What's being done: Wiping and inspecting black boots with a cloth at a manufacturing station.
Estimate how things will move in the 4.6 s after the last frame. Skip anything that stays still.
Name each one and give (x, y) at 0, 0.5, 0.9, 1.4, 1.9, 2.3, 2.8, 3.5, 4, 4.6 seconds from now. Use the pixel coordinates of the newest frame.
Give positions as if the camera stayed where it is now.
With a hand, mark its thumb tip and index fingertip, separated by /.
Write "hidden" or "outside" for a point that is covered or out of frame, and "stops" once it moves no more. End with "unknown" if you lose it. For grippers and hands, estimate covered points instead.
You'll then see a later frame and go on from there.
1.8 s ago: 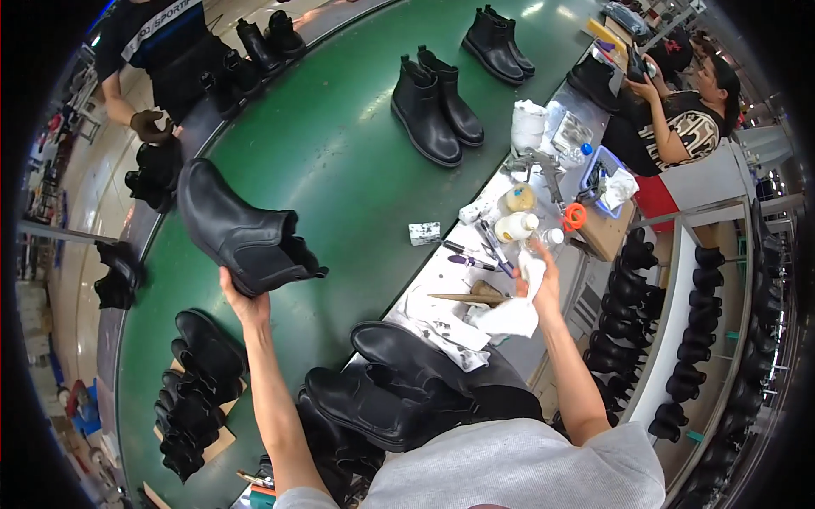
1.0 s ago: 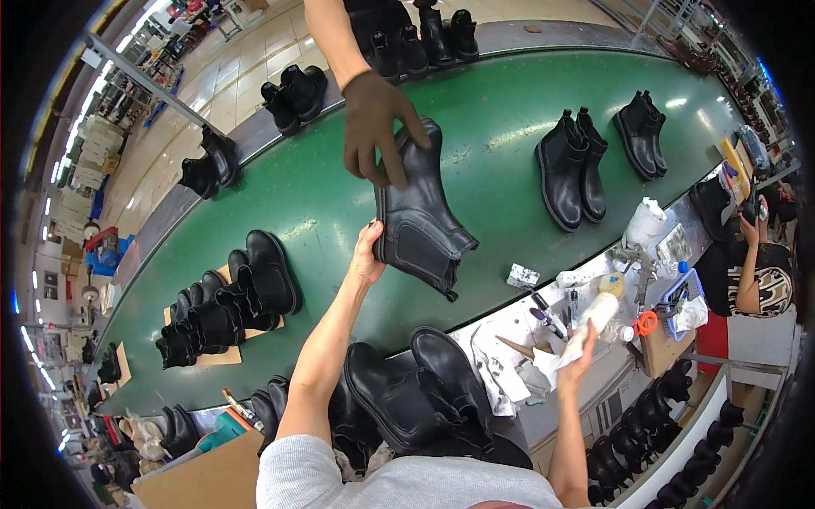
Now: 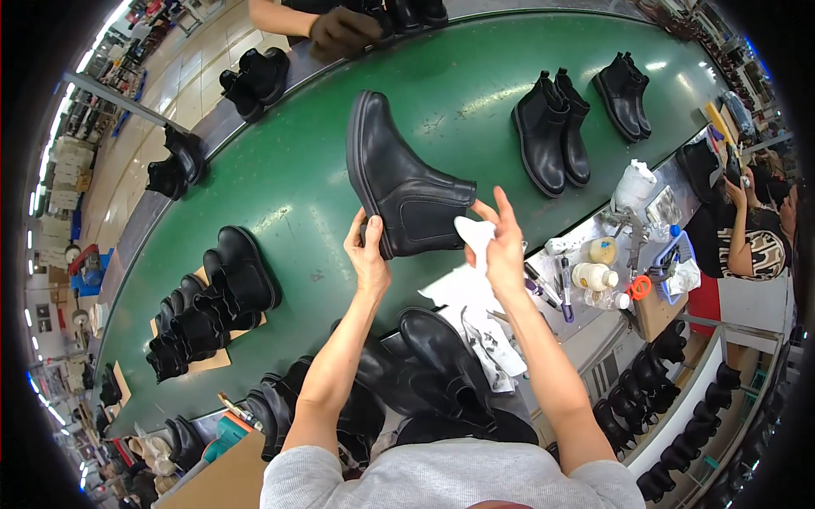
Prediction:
black chelsea boot: (401, 185) (384, 175) (374, 163) (371, 164) (364, 154) (318, 134) hidden hidden hidden hidden
black chelsea boot: (395, 379) (395, 379) (395, 379) (395, 379) (395, 379) (395, 379) (395, 379) (423, 362) (382, 329) (337, 337)
black chelsea boot: (446, 360) (446, 360) (446, 360) (446, 360) (446, 360) (446, 360) (446, 360) (491, 349) (459, 324) (432, 345)
white cloth: (469, 261) (435, 236) (435, 214) (434, 207) (439, 193) (598, 303) (552, 300) (563, 297) stops
left hand: (374, 219)/(374, 204) (378, 227)/(362, 210) (368, 214)/(353, 199) (361, 208)/(349, 195) (348, 198)/(340, 186) (290, 163)/(296, 156) (286, 200)/(292, 207) (444, 378)/(405, 352) (364, 343)/(391, 321) (330, 364)/(356, 347)
right hand: (476, 237)/(502, 190) (441, 191)/(473, 161) (439, 181)/(468, 147) (425, 179)/(465, 136) (432, 161)/(461, 128) (589, 269)/(593, 248) (534, 307)/(531, 291) (484, 318)/(468, 317) (475, 282)/(450, 294) (440, 323)/(426, 330)

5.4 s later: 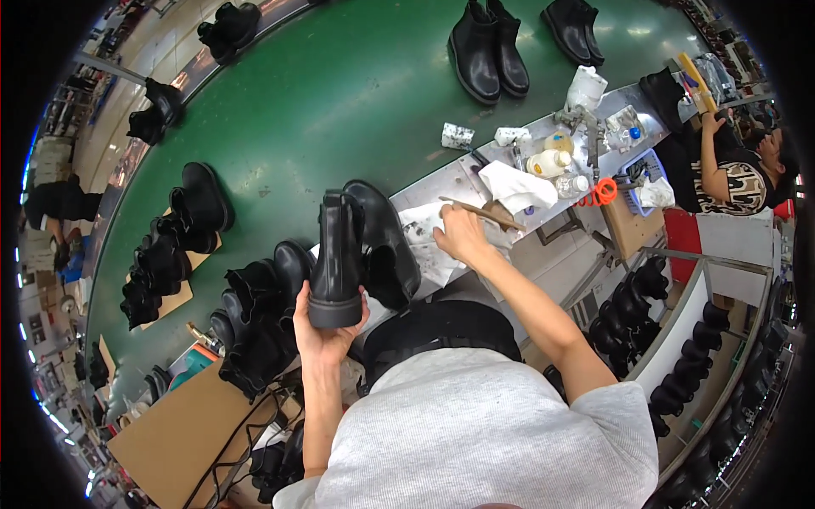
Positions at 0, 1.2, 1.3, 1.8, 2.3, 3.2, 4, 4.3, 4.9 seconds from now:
black chelsea boot: (336, 261) (336, 278) (336, 288) (344, 301) (357, 314) (348, 319) (335, 318) (339, 318) (346, 317)
stained white cloth: (430, 242) (574, 287) (582, 246) (574, 243) (557, 240) (414, 351) (391, 345) (398, 345) (409, 331)
clear plastic bottle: (570, 186) (570, 186) (570, 186) (608, 193) (572, 186) stops
left hand: (304, 287)/(337, 279) (282, 286)/(301, 278) (272, 287)/(287, 273) (287, 304)/(290, 281) (310, 311)/(308, 289) (334, 292)/(331, 280) (343, 291)/(338, 282) (343, 295)/(337, 282) (340, 299)/(332, 284)
right hand: (439, 233)/(446, 216) (595, 222)/(593, 205) (592, 195)/(592, 183) (576, 225)/(589, 208) (589, 193)/(595, 174) (404, 327)/(396, 308) (379, 326)/(389, 316) (382, 329)/(392, 319) (375, 322)/(383, 318)

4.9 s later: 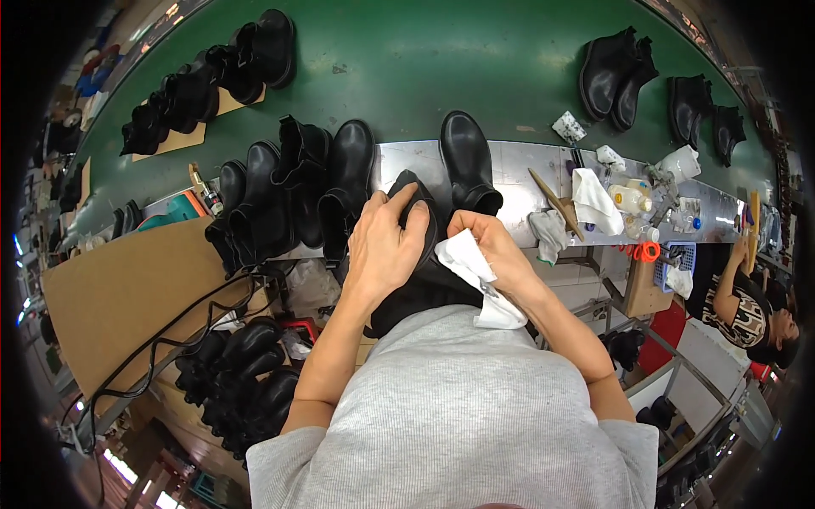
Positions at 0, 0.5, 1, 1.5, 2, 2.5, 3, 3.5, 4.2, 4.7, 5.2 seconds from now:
black chelsea boot: (420, 229) (421, 234) (422, 229) (421, 225) (420, 223) (423, 228) (428, 229) (437, 253) (440, 242) stops
white cloth: (595, 201) (595, 201) (595, 201) (595, 201) (595, 201) (595, 201) (595, 201) (595, 201) (607, 233) (591, 229) (629, 235)
stained white cloth: (478, 276) (483, 272) (465, 287) (480, 281) (477, 287) (480, 271) (480, 264) (513, 184) stops
cream plastic bottle: (629, 199) (629, 199) (629, 199) (629, 199) (629, 199) (629, 199) (629, 199) (629, 199) (629, 199) (633, 199) (671, 228)
left hand: (418, 207)/(407, 188) (418, 210)/(406, 194) (424, 208)/(411, 192) (429, 206)/(415, 189) (425, 210)/(412, 195) (421, 209)/(410, 190) (424, 208)/(413, 192) (399, 207)/(395, 189) (403, 186)/(400, 171) stops
right hand: (442, 250)/(451, 250) (452, 234)/(458, 243) (442, 273)/(459, 266) (447, 256)/(463, 251) (443, 260)/(458, 259) (449, 238)/(459, 239) (445, 221)/(453, 233) (575, 170)/(587, 162) (618, 233)/(622, 225) (615, 214)/(622, 203) (622, 239)/(645, 233)

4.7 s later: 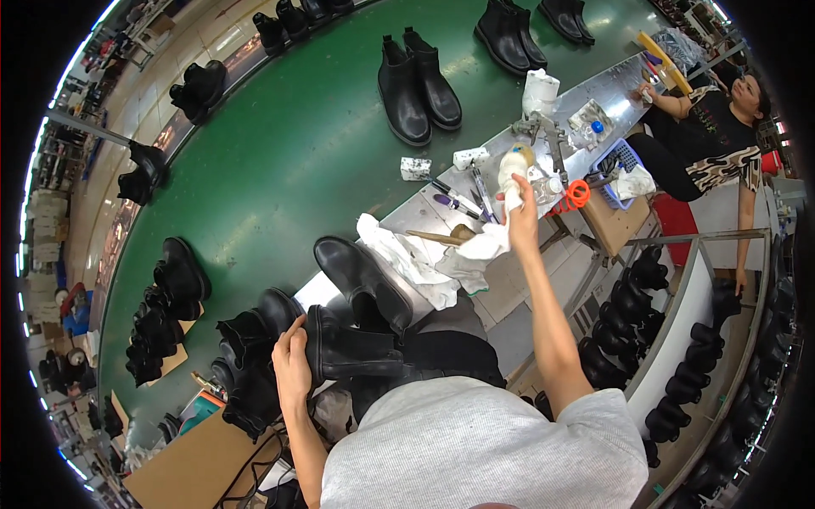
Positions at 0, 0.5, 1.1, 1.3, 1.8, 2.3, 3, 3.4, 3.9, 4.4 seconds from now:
black chelsea boot: (357, 346) (352, 349) (348, 353) (331, 352) (327, 350) (323, 360) (291, 350) (335, 320) (327, 306) (286, 309)
black chelsea boot: (363, 285) (363, 285) (363, 285) (363, 285) (363, 285) (363, 285) (363, 285) (370, 293) (381, 268) (365, 247)
white cloth: (492, 233) (507, 220) (451, 308) (397, 356) (402, 347) (383, 356) (454, 216) (447, 218) stops
cream plastic bottle: (512, 172) (552, 169) (509, 183) stops
left hand: (297, 331)/(299, 316) (297, 331)/(299, 318) (308, 327)/(310, 317) (309, 329)/(312, 320) (315, 334)/(313, 322) (304, 348)/(302, 331) (251, 381)/(258, 348) (328, 294)/(292, 303) (318, 285)/(299, 276) (273, 289)/(288, 261)
right hand: (508, 198)/(510, 182) (521, 220)/(529, 199) (422, 278)/(406, 266) (354, 360)/(345, 334) (349, 362)/(345, 338) (341, 353)/(319, 336) (394, 242)/(387, 215) (337, 288)/(360, 236) (352, 257)/(355, 247) (351, 192)/(318, 211)

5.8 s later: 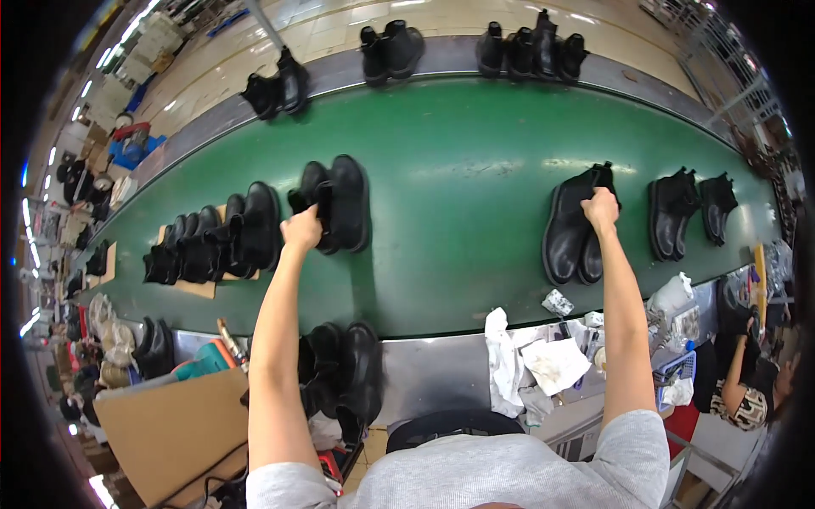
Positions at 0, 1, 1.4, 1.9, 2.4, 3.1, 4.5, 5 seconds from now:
black chelsea boot: (315, 206) (310, 228) stops
black chelsea boot: (567, 227) (410, 348) (404, 319) (416, 320) (415, 317) (446, 271) (507, 297) (538, 329)
black chelsea boot: (596, 235) (452, 345) (453, 315) (467, 314) (472, 350) (462, 391) stops
stained white cloth: (502, 363) (502, 363) (502, 363) (502, 363) (502, 363) (502, 363) (593, 439) (584, 444)
left hand: (315, 225)/(314, 209) (387, 345)/(409, 339) (377, 315)/(402, 322) (385, 313)/(411, 321) (389, 312)/(404, 317) (394, 268)/(429, 276) (450, 280)/(470, 284) (496, 294)/(503, 295)
right hand: (585, 202)/(593, 194) (475, 330)/(464, 338) (488, 300)/(478, 317) (499, 304)/(484, 318) (498, 343)/(482, 336) (541, 346)/(546, 328) (622, 399)/(633, 387) (582, 422)/(594, 402)

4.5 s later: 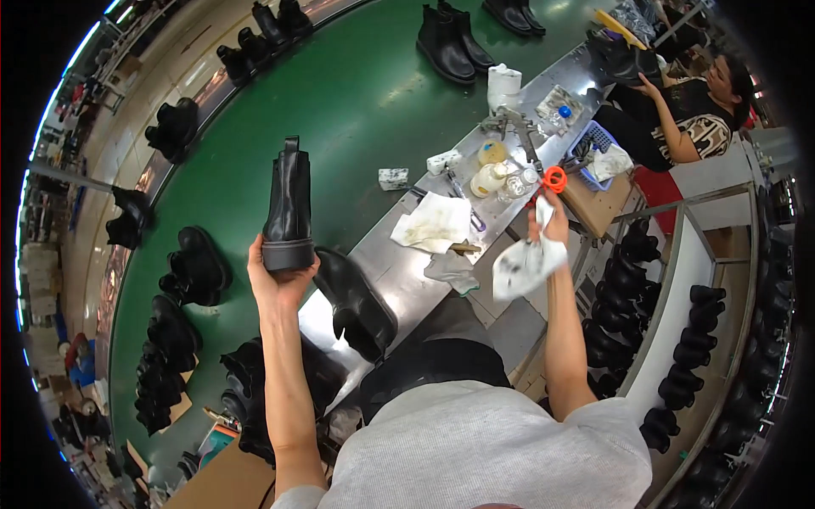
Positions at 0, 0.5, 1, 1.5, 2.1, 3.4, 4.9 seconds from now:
black chelsea boot: (289, 210) (334, 209) (362, 227) (349, 246) (349, 244) (333, 229) (286, 226)
white cloth: (433, 223) (433, 223) (433, 223) (433, 223) (433, 223) (433, 223) (481, 225)
stained white cloth: (528, 258) (527, 269) (502, 262) (419, 289) (419, 288) (445, 260) (418, 274)
clear plastic bottle: (517, 186) (524, 203) stops
left hand: (257, 236)/(279, 227) (293, 216)/(313, 213) (314, 216)/(303, 221) (329, 226)/(311, 233) (330, 225)/(313, 231) (287, 236)/(300, 233) (256, 257)/(274, 244)
right hand: (542, 207)/(545, 190) (530, 258)/(519, 231) (461, 236)/(440, 209) (380, 262)/(380, 252) (382, 261)/(379, 252) (401, 230)/(396, 228) (492, 206)/(492, 185)

